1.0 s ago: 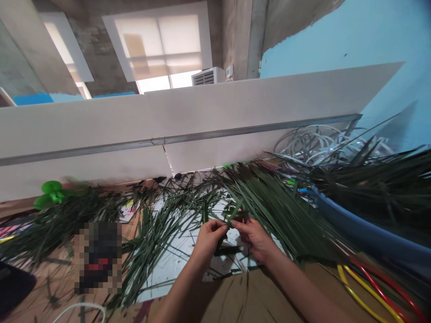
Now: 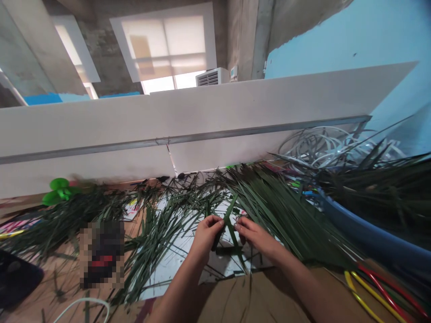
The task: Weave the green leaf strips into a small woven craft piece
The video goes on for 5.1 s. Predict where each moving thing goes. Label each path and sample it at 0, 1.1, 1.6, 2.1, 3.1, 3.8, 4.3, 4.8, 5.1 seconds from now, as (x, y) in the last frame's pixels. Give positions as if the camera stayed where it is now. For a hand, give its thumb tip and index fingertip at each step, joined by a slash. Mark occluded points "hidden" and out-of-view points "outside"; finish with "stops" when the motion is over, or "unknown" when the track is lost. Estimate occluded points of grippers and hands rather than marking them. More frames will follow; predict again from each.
green leaf strip: (228, 218) (232, 222) (230, 229) (227, 226) (230, 229) (232, 232) (232, 246) (225, 259) (225, 259)
left hand: (227, 221)/(224, 225) (233, 227)/(228, 232) (222, 217)/(217, 220) (219, 216)/(212, 218) (234, 225)/(229, 227) (235, 229)/(231, 231) (229, 242)/(230, 244) (229, 241)/(232, 244) (225, 217)/(227, 217)
right hand: (234, 224)/(237, 232) (230, 224)/(231, 230) (232, 231)/(235, 234) (229, 228)/(234, 233) (239, 215)/(236, 224) (238, 215)/(240, 227) unknown

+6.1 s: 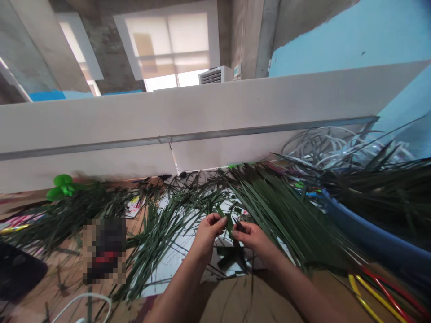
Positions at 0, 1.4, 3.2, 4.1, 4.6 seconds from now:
green leaf strip: (230, 225) (233, 227) (232, 252) hidden hidden
left hand: (229, 218)/(223, 223) (237, 227)/(233, 231) (226, 256)/(226, 252) (138, 210)/(145, 211) (155, 215)/(152, 212)
right hand: (231, 229)/(234, 235) (238, 217)/(239, 226) (241, 241)/(235, 231) (241, 237)/(238, 231) (241, 236)/(238, 232)

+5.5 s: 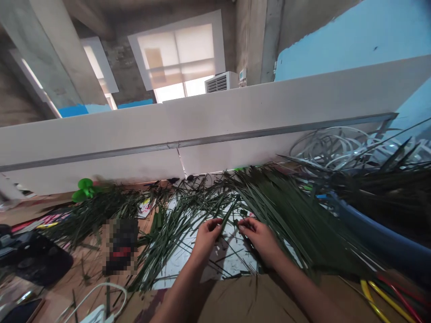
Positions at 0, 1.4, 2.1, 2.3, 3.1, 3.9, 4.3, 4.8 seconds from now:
folded green leaf piece: (225, 221) (239, 233) (243, 234) (245, 238) (240, 233) (239, 236) (241, 235) (237, 236)
small metal snips: hidden (252, 220) (259, 219) (269, 215) (261, 216) (253, 219) stops
left hand: (224, 225)/(223, 221) (244, 238)/(236, 236) (247, 241)/(235, 238) (249, 245)/(237, 240) (244, 236)/(240, 237) (240, 233)/(238, 237) (222, 227)/(223, 221) (239, 234)/(237, 239)
right hand: (239, 226)/(238, 225) (239, 225)/(241, 221) (245, 220)/(248, 218) (251, 215)/(255, 214) (246, 217)/(251, 214) (241, 223)/(245, 225) (243, 221)/(249, 224) (237, 228)/(241, 227)

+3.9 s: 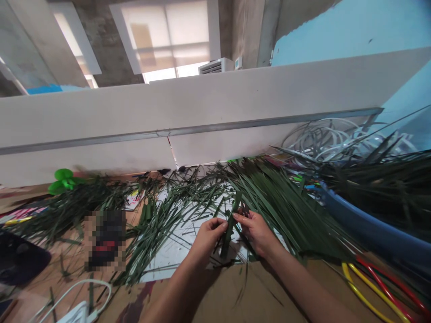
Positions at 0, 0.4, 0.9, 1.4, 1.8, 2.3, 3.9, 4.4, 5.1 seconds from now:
folded green leaf piece: (230, 227) (232, 226) (228, 227) (231, 230) (217, 215) (227, 215) (226, 220) (220, 229) (221, 219)
small metal snips: (244, 210) (246, 210) (243, 212) (254, 210) hidden hidden hidden hidden hidden
left hand: (232, 224)/(229, 228) (213, 219)/(215, 212) (231, 225)/(228, 230) (235, 226)/(229, 231) (219, 214)/(216, 219) (226, 220)/(224, 223) (230, 227)/(226, 231) (217, 216)/(212, 218) (222, 219)/(219, 219)
right hand: (232, 214)/(236, 216) (234, 212)/(241, 215) (229, 219)/(232, 217) (239, 208)/(243, 209) (229, 217)/(229, 225) (228, 218)/(229, 225) (224, 222)/(232, 229) (229, 227)/(235, 230) (228, 222)/(229, 226)

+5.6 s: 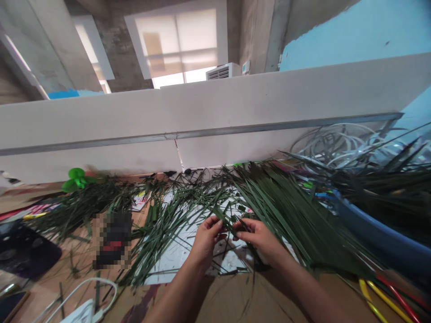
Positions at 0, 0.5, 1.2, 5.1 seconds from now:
left hand: (226, 221)/(224, 218) (226, 221)/(223, 219) (233, 228)/(230, 223) unknown

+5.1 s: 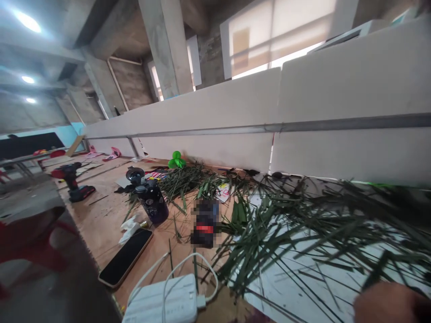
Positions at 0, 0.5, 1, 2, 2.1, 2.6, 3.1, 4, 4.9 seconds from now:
folded green leaf piece: hidden hidden (426, 297) outside outside outside outside outside outside

